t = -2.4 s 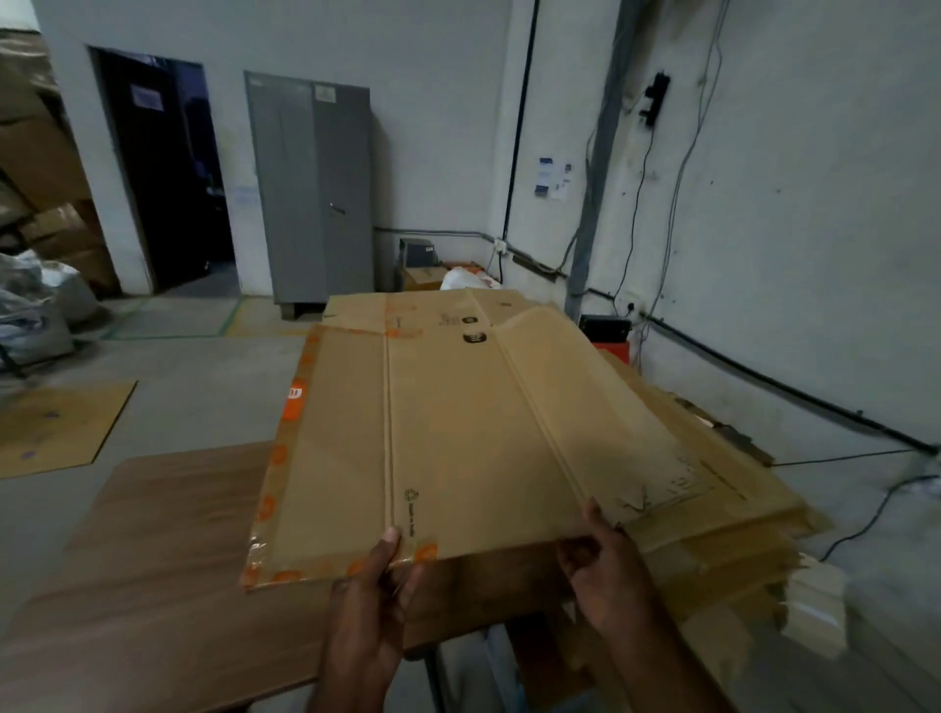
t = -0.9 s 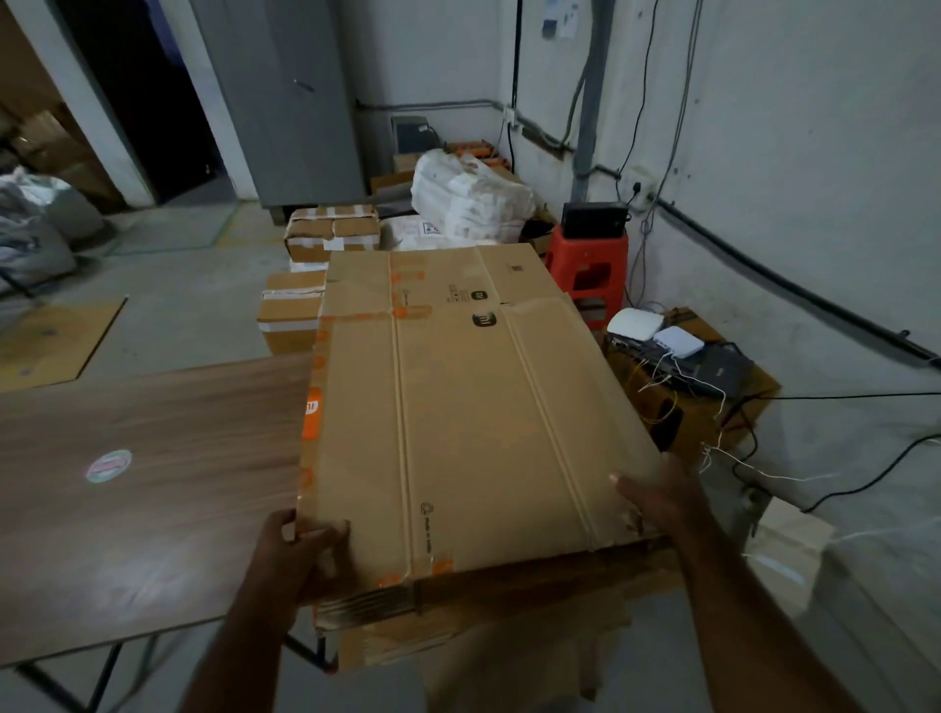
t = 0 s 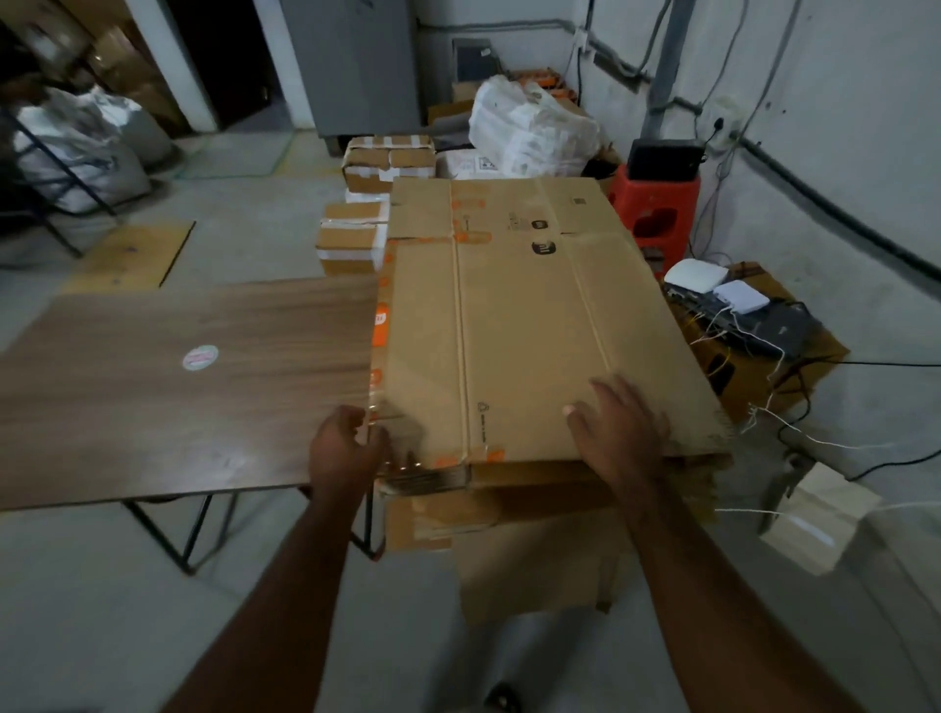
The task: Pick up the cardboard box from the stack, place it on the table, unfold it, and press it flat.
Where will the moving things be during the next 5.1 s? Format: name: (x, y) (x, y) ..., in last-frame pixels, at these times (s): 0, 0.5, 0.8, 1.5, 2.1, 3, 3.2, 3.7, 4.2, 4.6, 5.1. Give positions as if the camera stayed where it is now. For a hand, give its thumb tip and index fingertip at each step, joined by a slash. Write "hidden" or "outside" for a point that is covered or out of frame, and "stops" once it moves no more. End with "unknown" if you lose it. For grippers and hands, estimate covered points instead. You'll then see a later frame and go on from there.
brown boAt cardboard box: hidden outside outside outside outside outside outside outside outside (136, 359) (153, 345)
left hand: (383, 424)/(369, 421) (52, 648)/(61, 646) outside outside outside outside outside unknown
right hand: (570, 407)/(591, 384) (179, 576)/(204, 544) outside outside outside outside outside outside outside (42, 424)/(120, 404) (58, 395)/(165, 384)

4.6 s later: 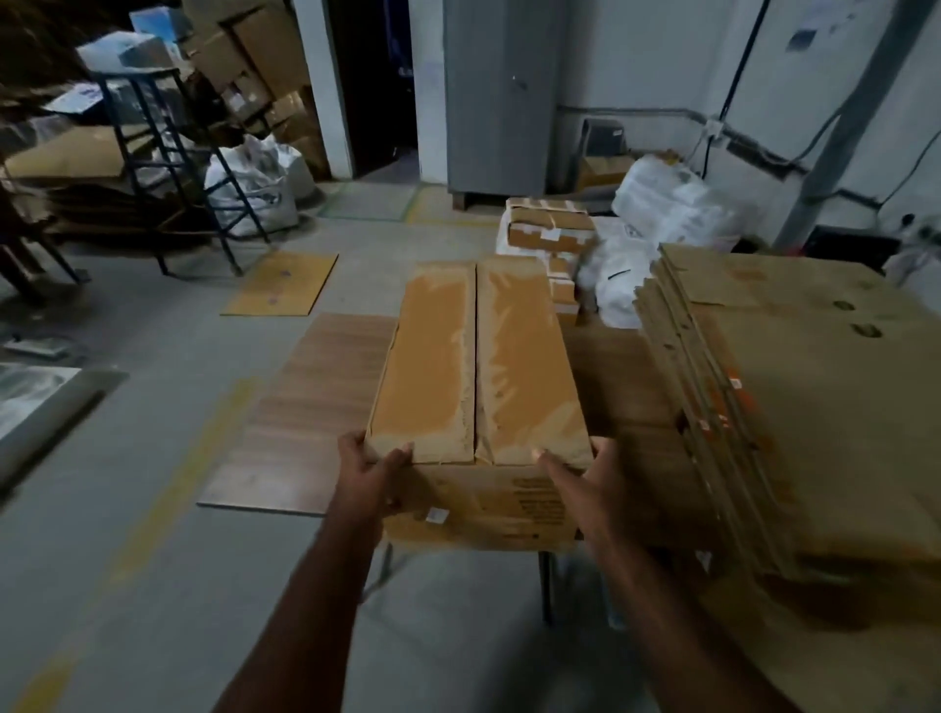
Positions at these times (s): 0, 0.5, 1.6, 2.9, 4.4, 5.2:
brown boAt cardboard box: (478, 390) (480, 375) (468, 359) (484, 373) (482, 382) (482, 387)
left hand: (410, 442)/(380, 431) (414, 408)/(391, 394) (386, 458)/(374, 425) (439, 500)/(440, 499) (465, 302)/(437, 287) (406, 360)/(399, 338)
right hand: (536, 451)/(583, 441) (529, 423)/(578, 424) (365, 433)/(361, 357) (423, 454)/(427, 395) (449, 407)/(482, 402) (432, 368)/(478, 349)

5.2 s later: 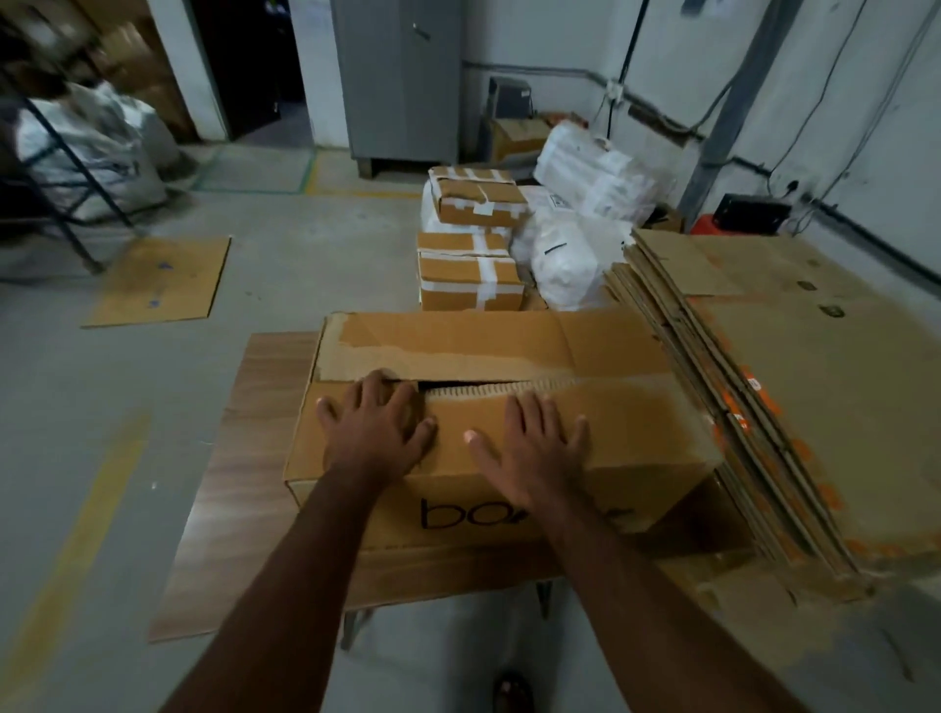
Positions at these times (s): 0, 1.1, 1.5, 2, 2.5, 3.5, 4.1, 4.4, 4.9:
brown boAt cardboard box: (500, 419) (522, 388) (527, 394) (517, 384) (507, 406) (446, 431) (448, 408) (458, 408) (469, 416)
left hand: (435, 419)/(412, 387) (425, 401)/(383, 383) (410, 378)/(398, 386) (324, 315)/(315, 325) (308, 405)/(273, 433) (362, 479)/(353, 403) (423, 505)/(413, 429) (455, 497)/(434, 418) (506, 393)/(461, 370)
right hand: (474, 427)/(514, 390) (449, 339)/(456, 333) (450, 343)/(459, 336) (456, 322)/(465, 316) (445, 383)/(446, 356) (481, 485)/(485, 426) (429, 427)/(448, 432) (515, 401)/(556, 355) (612, 406)/(654, 365)

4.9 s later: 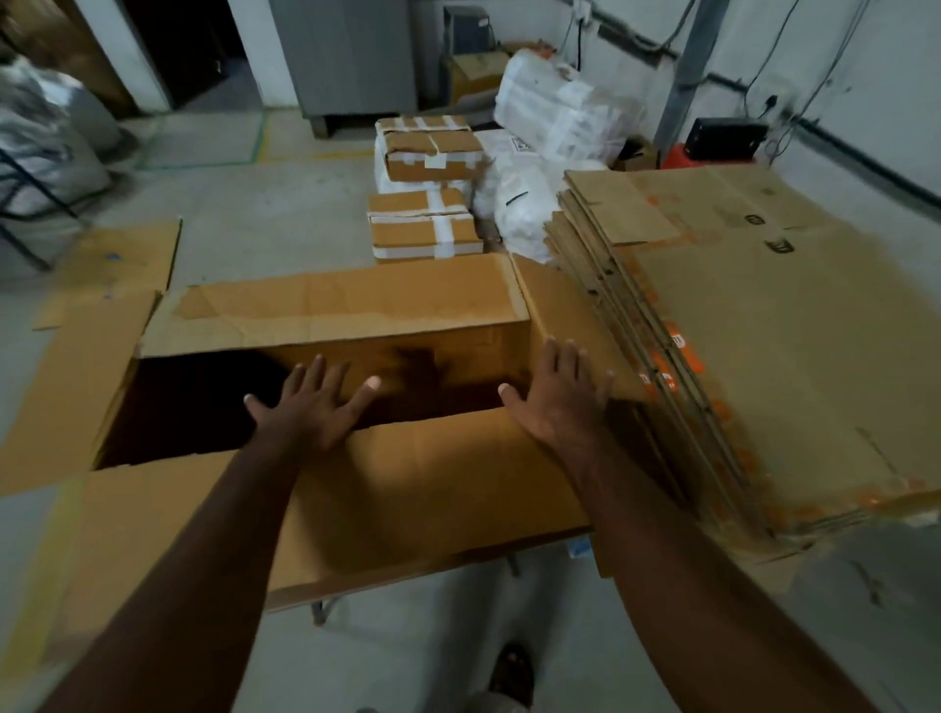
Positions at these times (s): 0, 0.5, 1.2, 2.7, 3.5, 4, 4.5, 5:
brown boAt cardboard box: (338, 412) (352, 411) (348, 393) (326, 416) (339, 381) (357, 347) (355, 373) (327, 402)
left hand: (376, 383)/(340, 358) (370, 388)/(340, 344) (375, 383)/(340, 341) (178, 528)/(146, 446) (150, 312)/(136, 268) (254, 293)/(226, 266) (252, 333)/(226, 289) (310, 460)/(270, 360)
right hand: (501, 385)/(552, 334) (367, 373)/(389, 322) (372, 310)/(383, 248) (479, 471)/(493, 395) (468, 265)/(477, 229) (432, 258)/(460, 225) (446, 295)/(477, 258) (346, 444)/(374, 335)

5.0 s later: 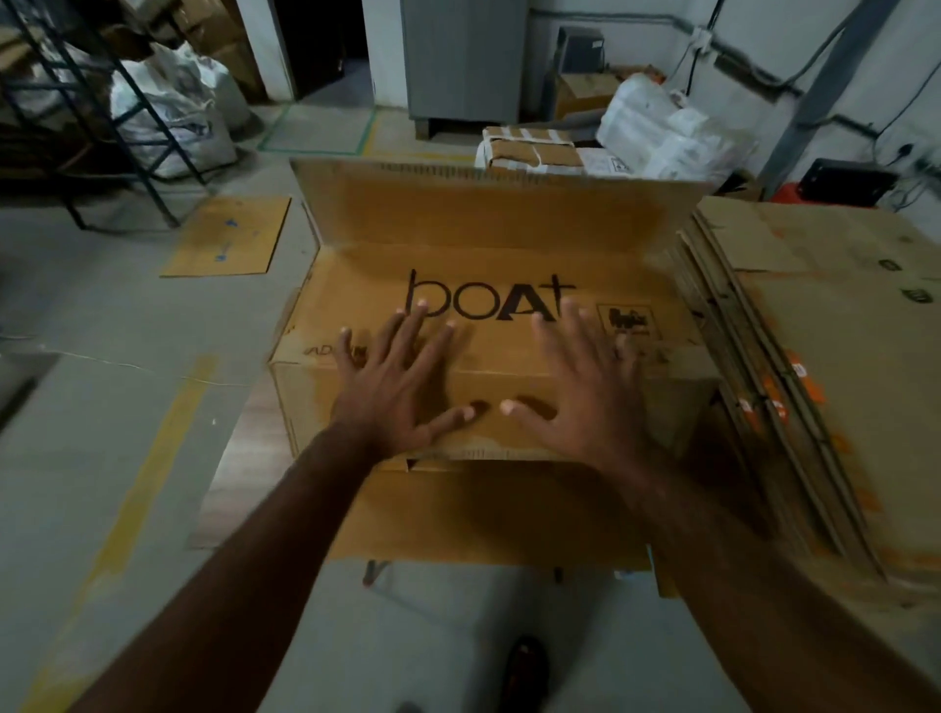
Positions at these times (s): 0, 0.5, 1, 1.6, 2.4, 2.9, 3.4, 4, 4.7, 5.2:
brown boAt cardboard box: (493, 360) (490, 371) (485, 387) (495, 377) (482, 386) (500, 390) (527, 376) (508, 389) (334, 406) (358, 443)
left hand: (472, 406)/(448, 316) (459, 457)/(458, 358) (421, 476)/(409, 431) (414, 337)/(406, 304) (434, 401)/(430, 305) (432, 396)/(436, 306) (421, 392)/(438, 311) (285, 394)/(261, 377) (136, 427)/(145, 417) (149, 549)/(166, 512)
right hand: (504, 399)/(541, 309) (499, 463)/(512, 366) (549, 479)/(572, 433) (579, 336)/(593, 300) (699, 475)/(697, 437) (689, 393)/(697, 377) (482, 378)/(480, 308) (493, 368)/(487, 308) (333, 406)/(325, 343) (299, 521)/(320, 465)

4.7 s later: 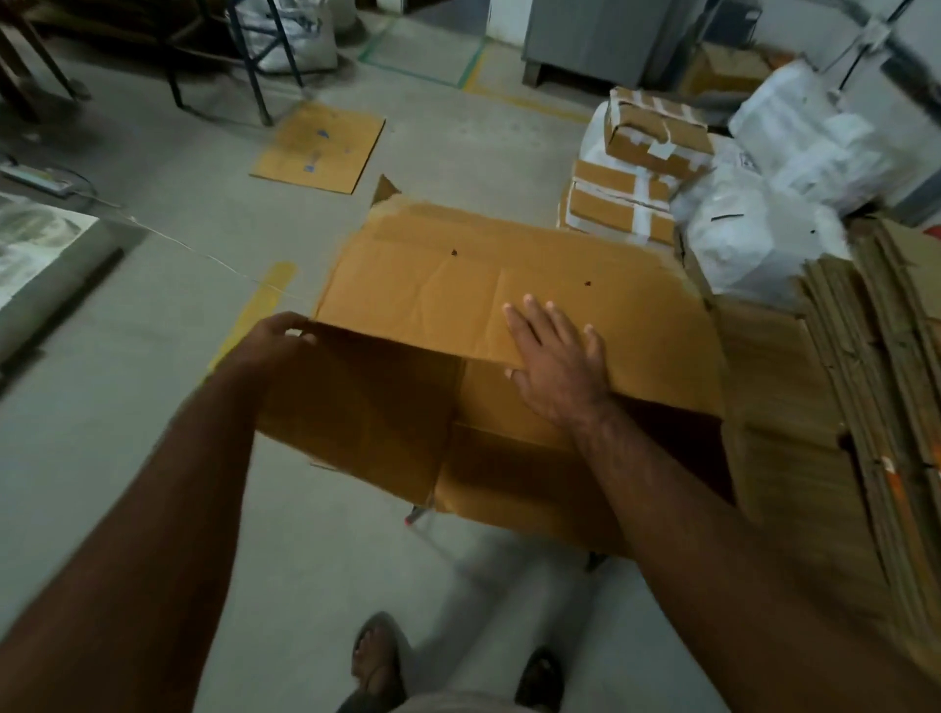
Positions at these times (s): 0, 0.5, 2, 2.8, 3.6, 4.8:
brown boAt cardboard box: (507, 368) (492, 404) (571, 369) (716, 428) (698, 463) outside
left hand: (311, 340)/(319, 332) (278, 456)/(293, 423) (568, 531)/(570, 526) (605, 500)/(593, 494) (605, 550)/(591, 548) outside
right hand: (506, 367)/(513, 299) (422, 465)/(443, 414) (711, 516)/(687, 511) (845, 590)/(856, 580) (785, 600)/(794, 584) outside

